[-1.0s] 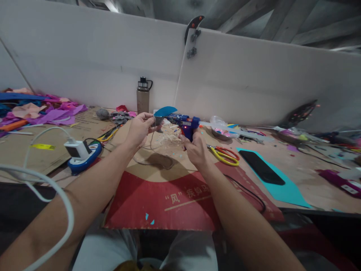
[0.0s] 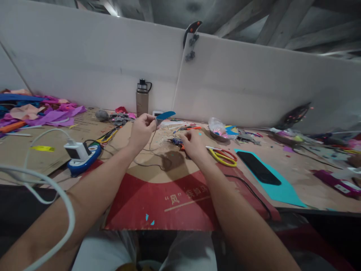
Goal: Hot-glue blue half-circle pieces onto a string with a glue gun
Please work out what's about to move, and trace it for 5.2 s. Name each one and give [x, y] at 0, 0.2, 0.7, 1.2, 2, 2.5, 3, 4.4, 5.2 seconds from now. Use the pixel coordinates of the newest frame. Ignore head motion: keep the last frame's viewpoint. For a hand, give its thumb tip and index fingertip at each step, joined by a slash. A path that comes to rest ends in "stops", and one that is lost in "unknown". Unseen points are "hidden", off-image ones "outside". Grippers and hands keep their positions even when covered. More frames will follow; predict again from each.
blue hot glue gun: [179, 142] [192, 145] [192, 145] [192, 145] [192, 145] [192, 145] [192, 145] hidden hidden
left hand: [158, 120]/[157, 120] [157, 122]/[158, 120] [161, 121]/[159, 121] [160, 120]/[157, 122] [160, 120]/[159, 121] [159, 121]/[161, 122] [166, 125]/[165, 127] [167, 132]/[169, 131] [159, 122]/[156, 123]
right hand: [179, 134]/[184, 137] [159, 127]/[165, 125] [165, 125]/[164, 126] [168, 125]/[168, 126] [172, 122]/[171, 123] [170, 124]/[170, 127] [169, 124]/[167, 125] [173, 126]/[171, 128] [171, 129]/[169, 132]

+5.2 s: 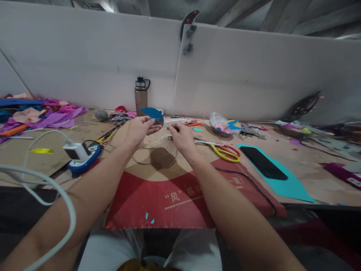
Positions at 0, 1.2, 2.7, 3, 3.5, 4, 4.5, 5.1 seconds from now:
blue and gray fin-shaped craft piece with string: [155, 115] [162, 119] [149, 117] [148, 117] [149, 120] [150, 119] [152, 119] [153, 120]
blue hot glue gun: hidden hidden [191, 111] [180, 101] [178, 116] [173, 123] [174, 125] [172, 126]
left hand: [157, 120]/[154, 120] [161, 122]/[158, 124] [152, 118]/[149, 122] [150, 119]/[147, 124] [150, 122]/[148, 125] [151, 121]/[149, 124] [153, 121]/[151, 125] [154, 122]/[152, 125]
right hand: [169, 126]/[168, 129] [169, 124]/[167, 125] [187, 121]/[189, 120] [177, 116]/[176, 114] [175, 131]/[175, 129] [171, 136]/[170, 135] stops

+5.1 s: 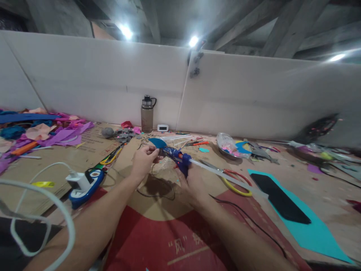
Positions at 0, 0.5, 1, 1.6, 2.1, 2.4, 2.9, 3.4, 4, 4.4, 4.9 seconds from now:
blue hot glue gun: [179, 158] [183, 157] [183, 157] [183, 156] [187, 154] [183, 158] [192, 167] [192, 167] hidden hidden hidden
right hand: [179, 168]/[178, 161] [181, 166]/[181, 160] [181, 166]/[181, 159] [181, 166]/[181, 158] [183, 161]/[183, 160] [184, 162]/[187, 166] [161, 158]/[169, 153] [169, 153]/[171, 152] [174, 151]/[175, 153] [174, 151]/[172, 150] [172, 154]/[173, 155]

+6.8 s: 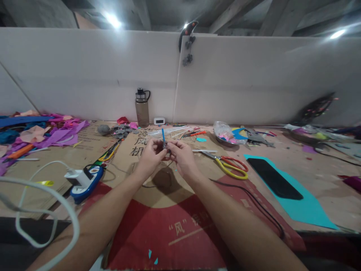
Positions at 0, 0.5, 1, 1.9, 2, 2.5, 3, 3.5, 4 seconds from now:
blue and gray fin-shaped craft piece with string: [164, 139] [169, 139] [166, 139] [150, 132] [149, 131] [149, 132] [156, 134] stops
blue hot glue gun: hidden hidden hidden [182, 153] [182, 153] [189, 137] [179, 139] [176, 141] [175, 141]
left hand: [169, 148]/[162, 144] [164, 145]/[163, 144] [160, 141]/[158, 146] [145, 136]/[146, 136] [144, 135]/[147, 136] [144, 136]/[146, 136] [151, 136]/[150, 139] stops
right hand: [168, 144]/[168, 144] [166, 145]/[165, 144] [165, 147]/[163, 145] [185, 153]/[189, 158] [185, 159]/[189, 161] [186, 149]/[184, 143] [176, 147]/[175, 143] [174, 150]/[173, 145] [173, 150]/[172, 143]

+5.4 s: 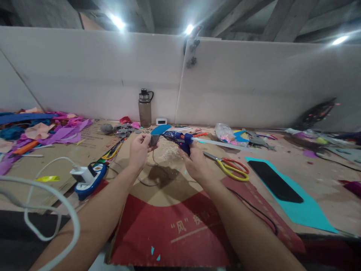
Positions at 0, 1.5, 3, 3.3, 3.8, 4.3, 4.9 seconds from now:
blue and gray fin-shaped craft piece with string: [158, 132] [158, 132] [167, 138] stops
left hand: [151, 134]/[152, 138] [151, 133]/[151, 136] [159, 138]/[160, 142] [160, 138]/[161, 142] [160, 138]/[164, 140] [165, 140]/[162, 142] [170, 145]/[171, 146]
right hand: [180, 148]/[180, 141] [182, 147]/[180, 141] [171, 142]/[171, 144] [173, 141]/[172, 144] [172, 141]/[172, 145] [170, 144]/[170, 146] [172, 144]/[170, 144]

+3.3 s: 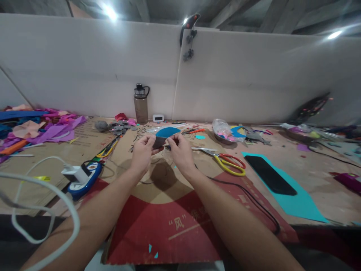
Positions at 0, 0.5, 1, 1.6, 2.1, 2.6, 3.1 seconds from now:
left hand: [156, 135]/[157, 139] [157, 135]/[160, 137] [161, 137]/[158, 139] [166, 141]/[168, 143] [166, 142]/[167, 140] [166, 142]/[163, 147] [165, 141]/[162, 142]

